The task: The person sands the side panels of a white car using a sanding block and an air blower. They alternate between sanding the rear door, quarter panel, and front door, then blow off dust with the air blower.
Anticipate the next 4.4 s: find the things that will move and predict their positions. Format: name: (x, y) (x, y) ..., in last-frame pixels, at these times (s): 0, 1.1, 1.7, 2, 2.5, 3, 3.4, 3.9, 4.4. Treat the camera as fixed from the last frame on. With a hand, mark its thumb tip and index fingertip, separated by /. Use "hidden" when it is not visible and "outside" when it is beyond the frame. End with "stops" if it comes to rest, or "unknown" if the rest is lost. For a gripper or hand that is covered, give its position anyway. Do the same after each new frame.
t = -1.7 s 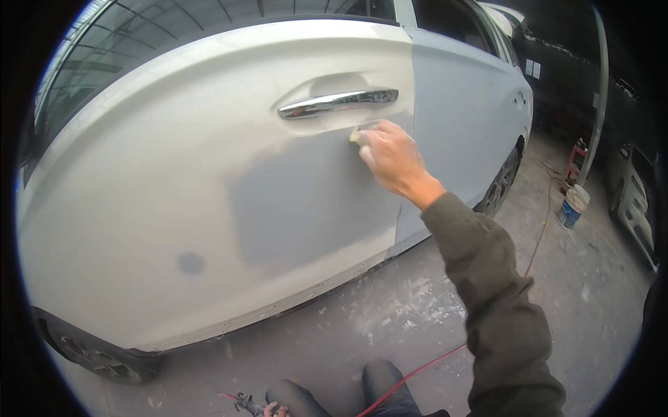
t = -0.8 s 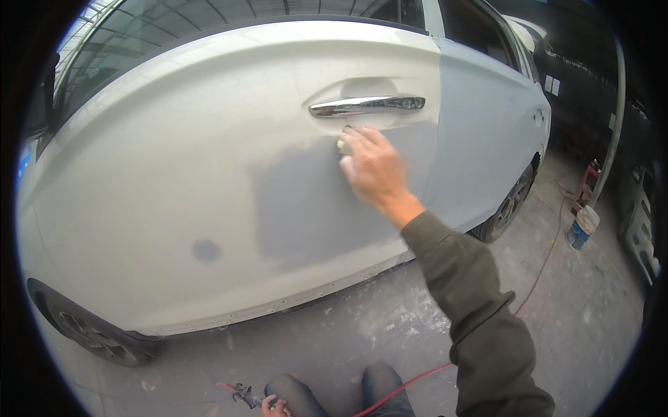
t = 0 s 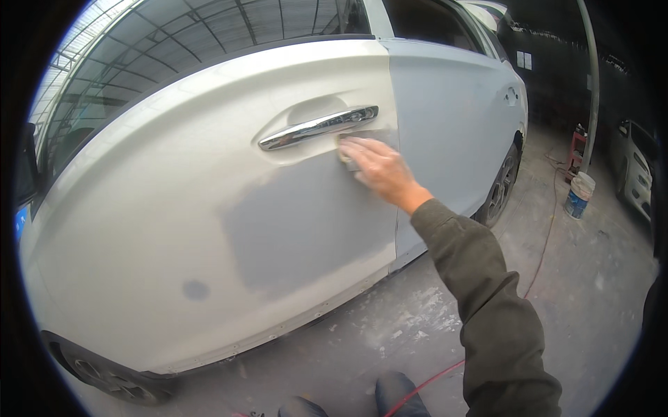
yellow and gray sanding sponge: (349, 154) (262, 196) (255, 258) (228, 242) (188, 232) (173, 270) (326, 196) (291, 180) (308, 175)
air blow gun with red hose: (254, 414) outside outside outside outside outside outside outside outside
right hand: (359, 172)/(346, 147) (255, 251)/(237, 213) (248, 295)/(229, 269) (220, 281)/(202, 252) (178, 272)/(159, 240) (179, 304)/(154, 282) (308, 222)/(309, 188) (276, 223)/(266, 178) (289, 210)/(285, 171)

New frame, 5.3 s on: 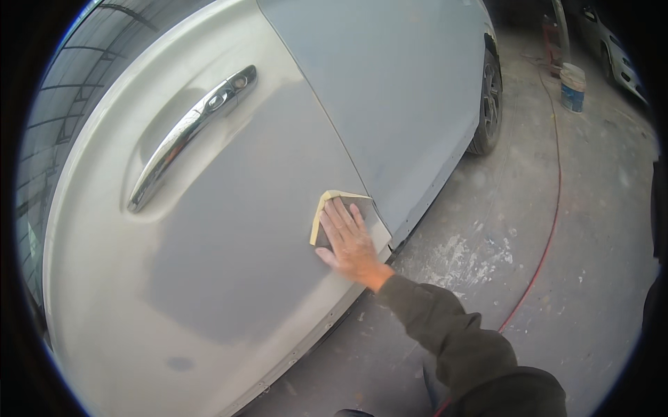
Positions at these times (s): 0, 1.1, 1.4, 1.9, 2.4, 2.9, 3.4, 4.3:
yellow and gray sanding sponge: (338, 217) (257, 206) (256, 260) (272, 265) (230, 264) (346, 223) (336, 275) (279, 346)
right hand: (316, 244)/(321, 204) (251, 261)/(232, 216) (222, 294)/(230, 252) (235, 296)/(258, 253) (215, 295)/(222, 257) (316, 230)/(350, 200) (346, 305)/(319, 296) (279, 379)/(260, 355)

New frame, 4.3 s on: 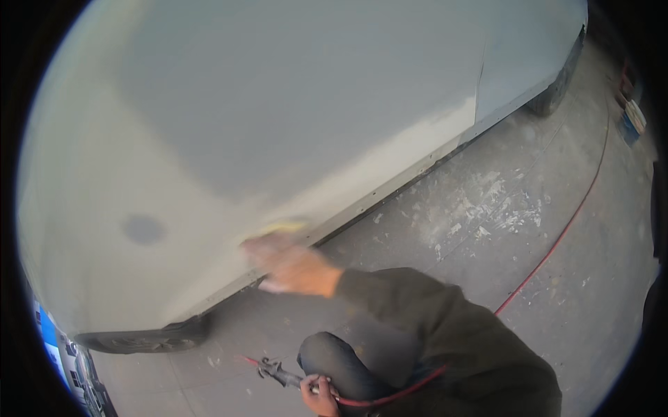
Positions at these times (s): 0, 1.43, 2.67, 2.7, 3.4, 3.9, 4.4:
yellow and gray sanding sponge: (276, 238) (300, 241) (277, 233) (304, 213) (339, 179) (129, 216) (121, 206)
air blow gun with red hose: (276, 371) (277, 372) (285, 369) stops
left hand: (322, 374)/(316, 372) (321, 378)/(315, 376) (333, 370)/(329, 369) stops
right hand: (266, 287)/(247, 248) (321, 270)/(286, 257) (299, 264)/(255, 256) (321, 250)/(278, 244) (342, 218)/(307, 205) (159, 271)/(118, 247) (157, 262)/(112, 238)

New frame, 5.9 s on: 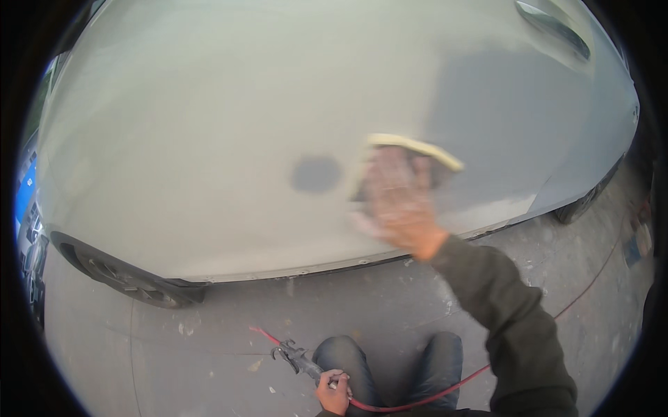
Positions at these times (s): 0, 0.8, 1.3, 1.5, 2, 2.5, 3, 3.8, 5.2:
yellow and gray sanding sponge: (405, 169) (453, 143) (465, 184) (539, 179) (580, 108) (528, 165) (479, 213) (513, 218) (512, 221)
air blow gun with red hose: (295, 358) (302, 343) (302, 344) (297, 346) (305, 339) (303, 343) (300, 345) stops
left hand: (344, 373)/(338, 368) (339, 366)/(333, 360) (334, 366)/(328, 360) (329, 363)/(323, 357) (338, 359)/(331, 352) (335, 362)/(329, 355) (330, 365)/(325, 359) stops
right hand: (354, 216)/(367, 163) (404, 162)/(455, 118) (427, 189)/(468, 162) (515, 168)/(541, 169) (555, 92)/(583, 90) (506, 147)/(536, 157) (461, 207)/(492, 203) (506, 213)/(519, 213) (513, 214)/(517, 215)

